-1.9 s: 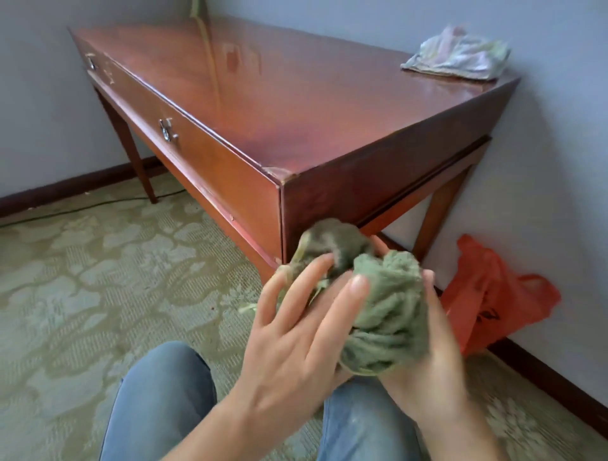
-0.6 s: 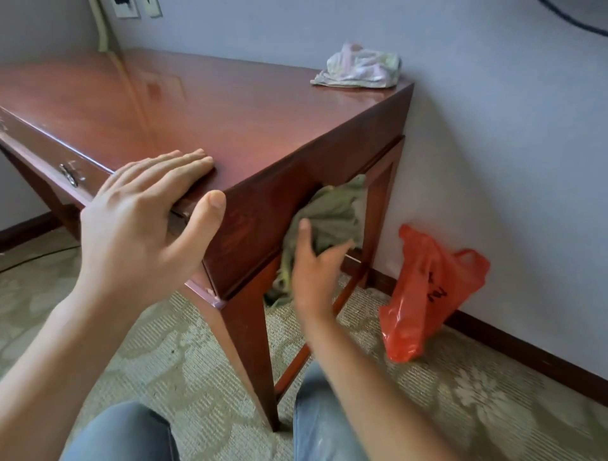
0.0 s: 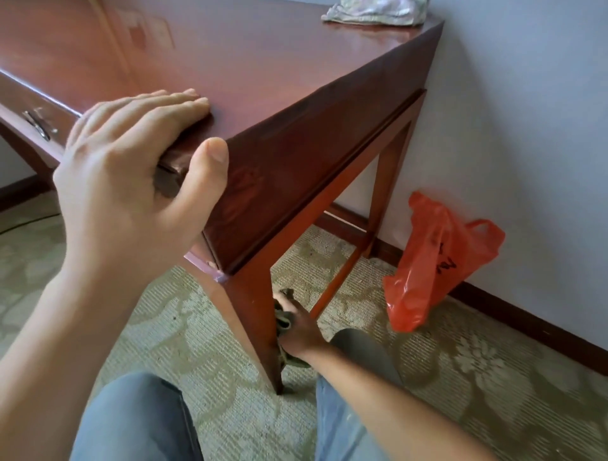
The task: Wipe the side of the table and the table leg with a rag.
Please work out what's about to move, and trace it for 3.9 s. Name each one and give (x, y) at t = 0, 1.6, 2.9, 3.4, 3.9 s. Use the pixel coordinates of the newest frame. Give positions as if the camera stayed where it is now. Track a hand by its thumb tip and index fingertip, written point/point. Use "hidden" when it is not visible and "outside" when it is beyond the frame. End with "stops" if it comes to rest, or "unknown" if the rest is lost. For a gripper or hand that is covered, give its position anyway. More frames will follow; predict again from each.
green rag: (286, 325) (221, 370) (137, 276) (59, 200) (51, 196)
left hand: (208, 135)/(201, 109) (153, 157)/(183, 123) (135, 290)/(160, 244) (62, 207)/(83, 186) (45, 194)/(71, 170)
right hand: (273, 323)/(259, 301) (238, 268)/(264, 260) (163, 107)/(228, 81) (162, 101)/(225, 77) (164, 112)/(230, 96)

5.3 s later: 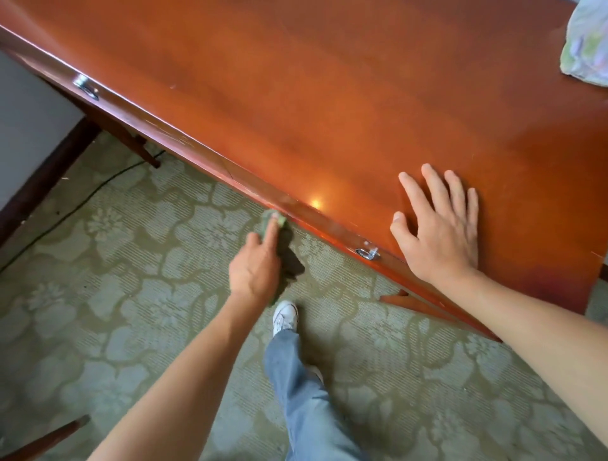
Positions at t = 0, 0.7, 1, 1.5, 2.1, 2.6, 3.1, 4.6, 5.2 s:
green rag: (277, 245) (301, 287) (300, 293) (397, 271) (351, 246) (422, 282) (481, 314) (455, 308) (351, 252)
left hand: (273, 252)/(273, 214) (307, 291)/(309, 244) (294, 272)/(322, 245) (284, 175)/(318, 151) (277, 172)/(314, 161) (288, 185)/(321, 159) (328, 245)/(369, 211) (333, 241)/(371, 209) (273, 189)/(297, 166)
right hand: (401, 214)/(408, 175) (392, 254)/(397, 235) (308, 280)/(320, 267) (397, 265)/(432, 277) (313, 221)/(358, 233) (418, 272)/(454, 281) (477, 311)/(524, 336) (438, 291)/(473, 304) (333, 231)/(367, 244)

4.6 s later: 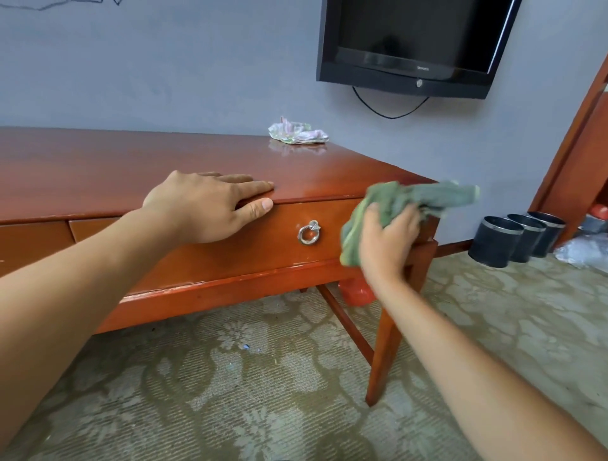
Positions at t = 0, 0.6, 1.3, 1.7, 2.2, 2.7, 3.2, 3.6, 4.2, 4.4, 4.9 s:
green rag: (391, 209) (297, 236) (106, 260) (202, 288) (236, 290) (365, 278) (348, 284) (346, 283) (188, 299) (86, 319) (58, 330)
left hand: (274, 196)/(277, 173) (176, 189)/(186, 187) (128, 182)/(153, 192) (161, 214)/(167, 176) (160, 213)/(169, 172) (162, 216)/(173, 172) (167, 223)/(181, 187) (167, 210)/(174, 169) (65, 233)/(79, 192) (53, 226)/(79, 189) (28, 234)/(79, 191)
right hand: (372, 205)/(394, 202) (265, 236)/(299, 210) (56, 271)/(95, 239) (166, 303)/(175, 288) (203, 293)/(219, 282) (354, 255)/(367, 248) (340, 270)/(349, 249) (338, 269)/(350, 255) (167, 301)/(180, 293) (47, 327)/(66, 306) (24, 329)/(54, 310)

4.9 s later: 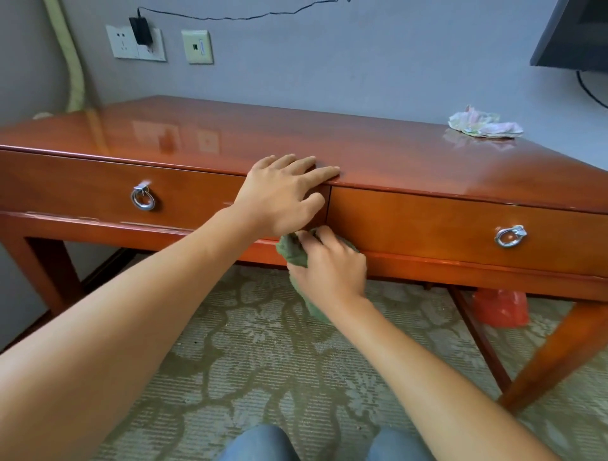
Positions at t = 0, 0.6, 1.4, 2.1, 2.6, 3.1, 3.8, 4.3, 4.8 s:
green rag: (306, 259) (388, 203) (348, 204) (281, 210) (272, 225) (306, 234) (255, 178) (239, 218) (238, 254)
left hand: (318, 192)/(338, 166) (247, 185)/(277, 160) (225, 214)/(257, 162) (205, 201)/(256, 154) (201, 196)/(257, 153) (190, 190)/(238, 153) (157, 179)/(216, 147) (115, 183)/(164, 140) (122, 185)/(165, 142)
right hand: (293, 252)/(302, 244) (350, 205)/(363, 195) (321, 210)/(325, 197) (258, 224)/(257, 214) (243, 242)/(248, 236) (278, 245)/(289, 245) (237, 189)/(231, 185) (226, 237)/(217, 234) (230, 306)/(221, 280)

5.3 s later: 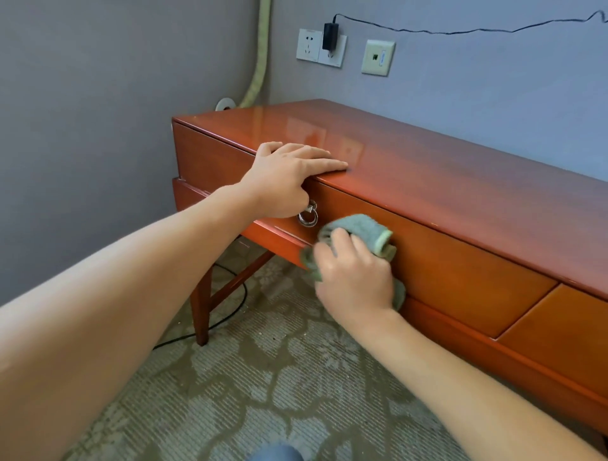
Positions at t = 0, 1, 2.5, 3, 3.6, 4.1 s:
green rag: (356, 249) (399, 236) (303, 252) (286, 260) (293, 285) (284, 275)
left hand: (295, 194)/(344, 161) (248, 186)/(303, 146) (308, 257)/(292, 226) (284, 284)/(288, 236) (292, 281)/(294, 232) (285, 278)/(287, 229)
right hand: (333, 268)/(327, 263) (356, 257)/(380, 202) (287, 194)/(318, 169) (284, 175)/(307, 157) (288, 179)/(303, 148) (292, 173)/(302, 149)

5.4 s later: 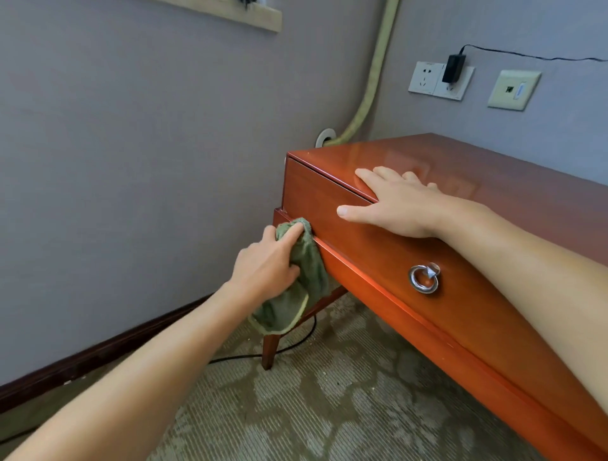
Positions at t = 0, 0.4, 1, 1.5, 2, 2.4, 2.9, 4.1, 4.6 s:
green rag: (296, 274) (299, 279) (318, 205) (326, 180) (374, 178) (332, 154) (338, 282) outside (476, 351)
left hand: (295, 260)/(299, 218) (305, 271)/(306, 227) (319, 204)/(318, 157) (328, 168)/(348, 153) (368, 170)/(396, 176) (323, 161)/(340, 134) (340, 293)/(328, 256) (497, 257)/(511, 273) (417, 253)/(451, 217)
right hand: (338, 207)/(358, 169) (338, 210)/(359, 168) (355, 203)/(356, 167) (378, 202)/(364, 169) (423, 178)/(419, 183) (406, 174)/(420, 179) (405, 177)/(421, 184) outside (474, 344)/(529, 347)

